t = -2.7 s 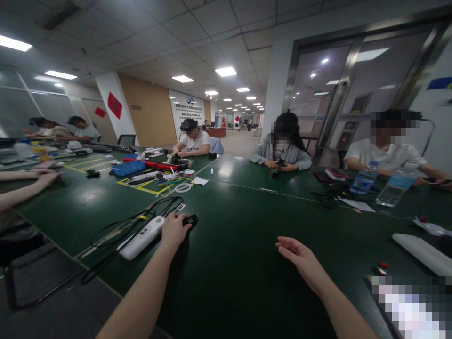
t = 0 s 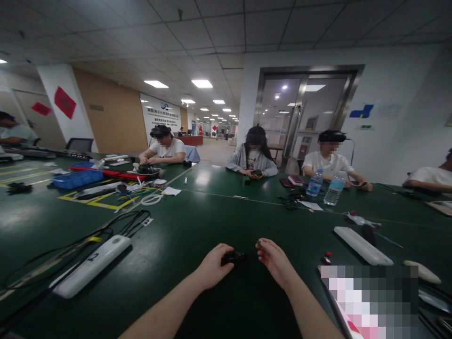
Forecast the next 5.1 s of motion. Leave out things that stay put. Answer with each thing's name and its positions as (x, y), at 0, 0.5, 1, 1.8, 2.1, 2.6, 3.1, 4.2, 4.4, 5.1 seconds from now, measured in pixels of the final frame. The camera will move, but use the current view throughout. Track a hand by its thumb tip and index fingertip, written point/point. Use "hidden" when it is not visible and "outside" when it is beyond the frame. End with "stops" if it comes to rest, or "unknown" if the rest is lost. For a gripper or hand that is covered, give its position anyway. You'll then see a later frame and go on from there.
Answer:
small black device: (234, 257) (236, 257) (236, 256) (233, 256) (233, 256) (234, 254) (237, 253) (223, 247) (186, 239) (163, 233)
left hand: (231, 265)/(235, 250) (234, 265)/(238, 250) (231, 266)/(239, 248) (231, 264)/(241, 250) (229, 264)/(240, 245) (231, 263)/(241, 249) (237, 260)/(241, 245) (221, 252)/(225, 247) (186, 241)/(190, 237) (159, 233)/(161, 229)
right hand: (262, 241)/(259, 240) (262, 240)/(260, 240) (259, 239)/(258, 239) (258, 240)/(257, 238) (257, 241)/(256, 237) (255, 242)/(255, 238) (255, 244)/(254, 236) stops

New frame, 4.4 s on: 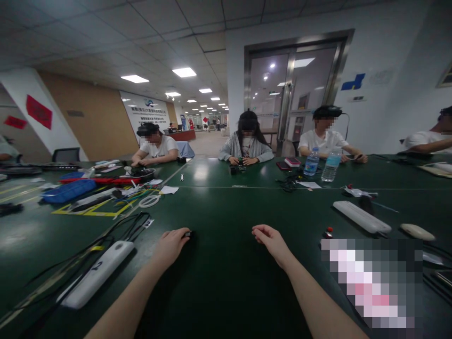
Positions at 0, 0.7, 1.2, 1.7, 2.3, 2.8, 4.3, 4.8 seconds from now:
small black device: (189, 234) (166, 232) (169, 235) (171, 234) (172, 233) (173, 232) (169, 235) (178, 233)
left hand: (189, 237)/(192, 232) (161, 232)/(163, 229) (165, 234)/(165, 230) (168, 235)/(169, 231) (171, 235)/(172, 233) (171, 236)/(172, 233) (167, 239)/(170, 232) (180, 237)/(176, 221)

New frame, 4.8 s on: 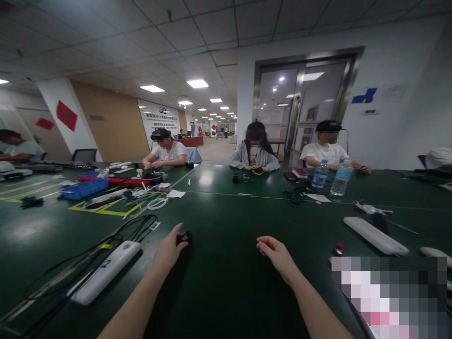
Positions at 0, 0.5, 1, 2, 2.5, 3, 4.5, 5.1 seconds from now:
small black device: (184, 238) (237, 247) (246, 255) (244, 253) (244, 253) (243, 253) (244, 252) (211, 243)
tiny dark metallic part: hidden hidden hidden hidden (262, 238) (271, 236) (248, 249) hidden
left hand: (185, 242)/(182, 226) (234, 255)/(233, 233) (244, 265)/(245, 238) (241, 262)/(242, 239) (241, 261)/(243, 241) (242, 260)/(246, 246) (247, 258)/(250, 249) (208, 247)/(211, 242)
right hand: (260, 244)/(256, 241) (260, 243)/(257, 239) (259, 249)/(255, 244) (253, 263)/(249, 256) (264, 240)/(261, 236) (275, 234)/(273, 232) (250, 256)/(247, 248) (263, 241)/(260, 236)

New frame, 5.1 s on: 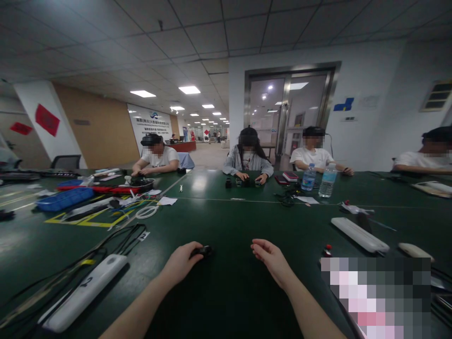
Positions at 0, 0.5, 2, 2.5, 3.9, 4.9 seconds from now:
small black device: (203, 251) (162, 249) (169, 249) (167, 248) (164, 246) (165, 244)
left hand: (200, 256)/(203, 250) (158, 253)/(159, 249) (164, 257)/(166, 250) (163, 256)/(164, 251) (162, 251)/(160, 248) (164, 247)/(162, 249)

